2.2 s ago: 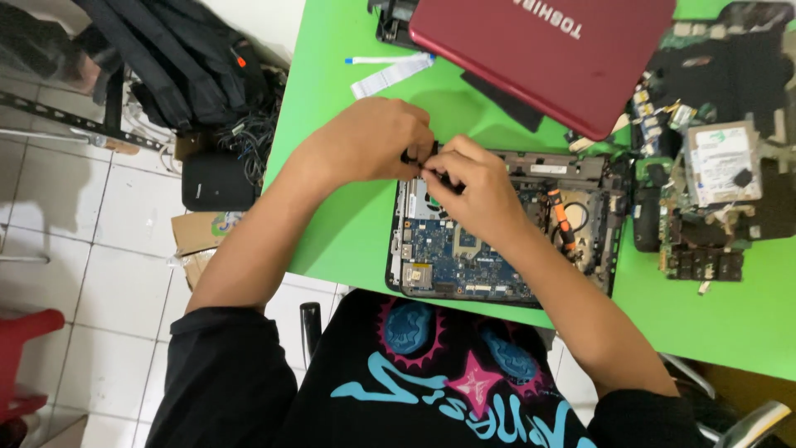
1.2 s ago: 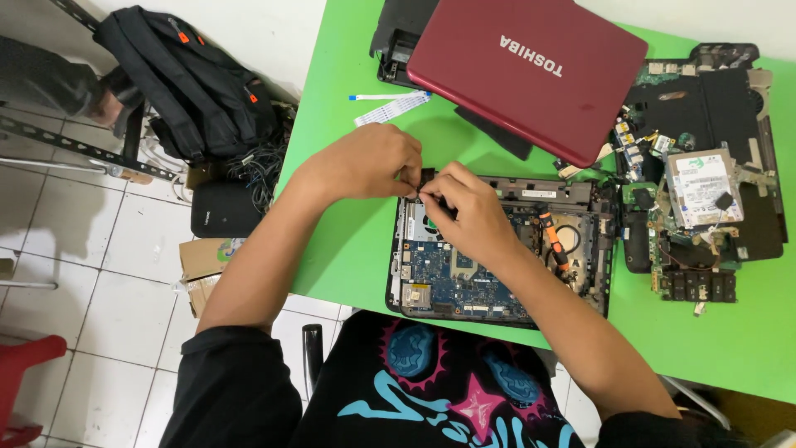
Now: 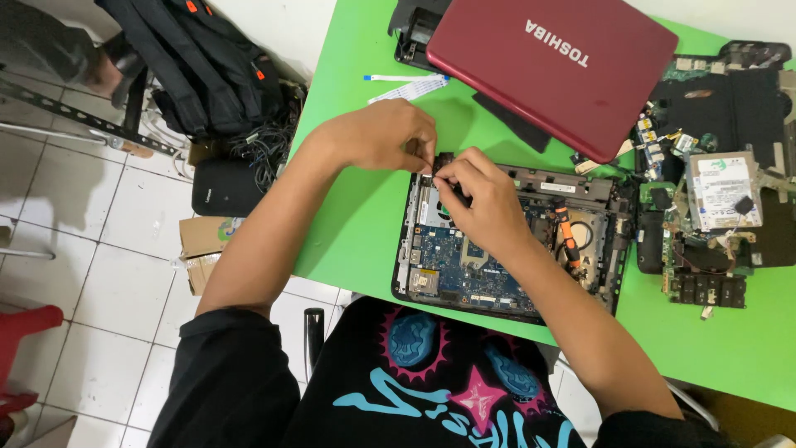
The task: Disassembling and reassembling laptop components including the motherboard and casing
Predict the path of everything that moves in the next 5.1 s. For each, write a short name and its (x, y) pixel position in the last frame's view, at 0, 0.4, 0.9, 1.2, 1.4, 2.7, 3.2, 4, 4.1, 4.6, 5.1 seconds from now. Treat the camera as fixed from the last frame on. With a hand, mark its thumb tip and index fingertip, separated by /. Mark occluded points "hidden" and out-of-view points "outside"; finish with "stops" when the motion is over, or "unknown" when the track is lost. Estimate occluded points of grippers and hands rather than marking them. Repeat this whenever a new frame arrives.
small black cable with white connector: (430, 174) (429, 171) (426, 171) (427, 171) (427, 172) (433, 175) (434, 176) hidden hidden hidden (448, 162)
left hand: (425, 170)/(420, 165) (426, 168)/(422, 163) (421, 169)/(424, 163) (422, 169)/(426, 163) (421, 169)/(425, 164) (427, 177)/(421, 170) (428, 175)/(425, 168) (428, 170)/(426, 171) (425, 172)/(425, 173) (426, 165)/(424, 166) (441, 164)/(429, 161)
right hand: (441, 177)/(439, 180) (438, 177)/(438, 178) (433, 176)/(434, 180) (434, 176)/(438, 185) (437, 177)/(441, 189) (438, 181)/(440, 185) (435, 183)/(445, 175) (444, 181)/(447, 182) (444, 180)/(448, 183) (449, 177)/(450, 178) (447, 173)/(453, 163)

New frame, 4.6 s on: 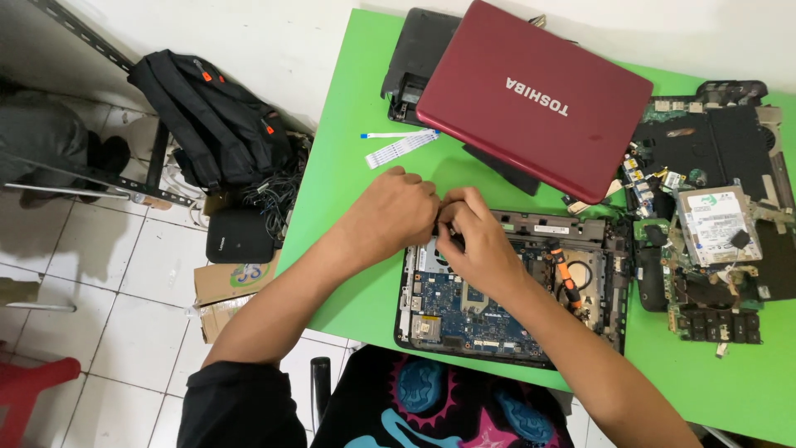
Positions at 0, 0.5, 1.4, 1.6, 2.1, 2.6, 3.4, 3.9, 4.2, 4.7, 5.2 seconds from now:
small black cable with white connector: hidden (441, 212) (439, 208) (442, 209) (443, 207) (433, 216) stops
left hand: (422, 213)/(420, 215) (434, 214)/(423, 211) (434, 215)/(430, 209) (436, 217)/(429, 211) (440, 207)/(433, 205) (424, 220)/(423, 216) stops
right hand: (444, 225)/(444, 226) (441, 222)/(446, 212) (443, 214)/(443, 214) (446, 213)/(445, 212) (447, 208)/(443, 209) (436, 221)/(438, 213) (429, 224)/(432, 223) (428, 227)/(435, 225) (431, 227)/(438, 226) (429, 226)/(433, 227) (435, 227)/(438, 222)

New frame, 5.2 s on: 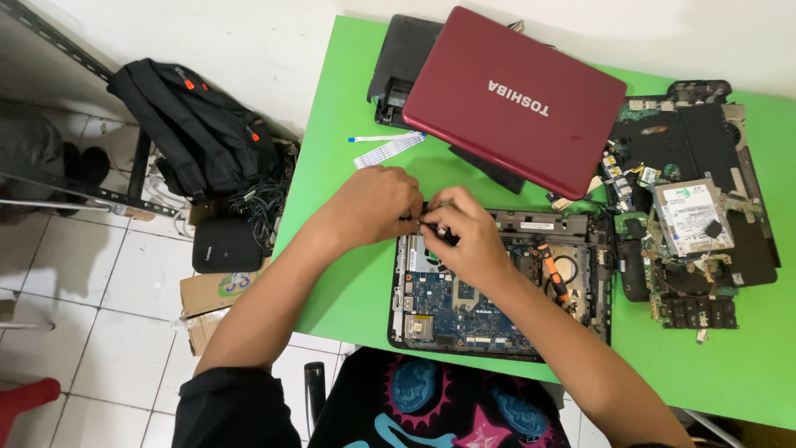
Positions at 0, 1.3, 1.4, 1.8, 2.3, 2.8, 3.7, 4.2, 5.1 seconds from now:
left hand: (414, 225)/(406, 221) (410, 227)/(404, 223) (410, 227)/(403, 223) (408, 227)/(403, 223) (410, 224)/(407, 224) (408, 220)/(408, 216) (408, 208)/(403, 206) (410, 206)/(402, 203) (406, 213)/(405, 208)

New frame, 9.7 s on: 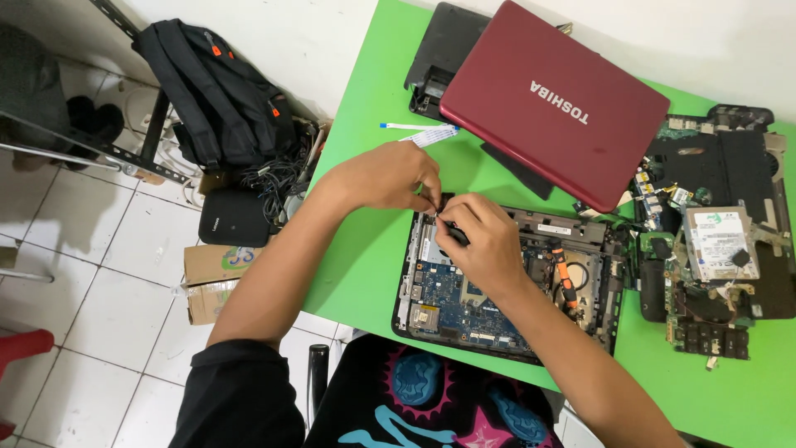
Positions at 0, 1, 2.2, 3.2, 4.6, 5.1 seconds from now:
small black cable with white connector: (437, 213) (435, 213) (435, 213) (438, 208) (443, 209) (452, 203)
right hand: (440, 214)/(446, 223) (438, 214)/(445, 224) (443, 213)/(442, 219) (442, 216)/(447, 206) (445, 216)/(450, 219) (468, 202)/(461, 205)

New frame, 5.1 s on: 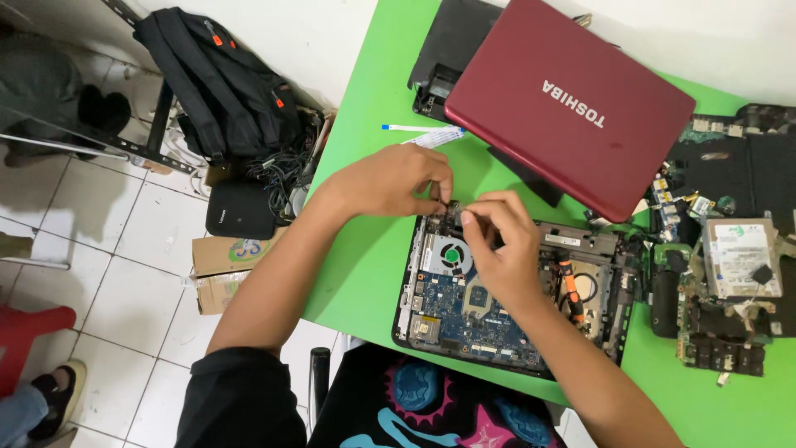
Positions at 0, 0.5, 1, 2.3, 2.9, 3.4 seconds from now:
small black cable with white connector: (453, 210) (451, 198) (446, 209) (437, 224) stops
left hand: (444, 209)/(440, 201) (444, 202)/(438, 194) (440, 218)/(433, 205) (433, 222)/(431, 217) (433, 220)/(431, 215) (426, 214)/(433, 216)
right hand: (470, 210)/(463, 213) (459, 212)/(457, 197) (462, 218)/(453, 209) (444, 228)/(445, 223) (446, 224)/(442, 220) (438, 227)/(442, 221)

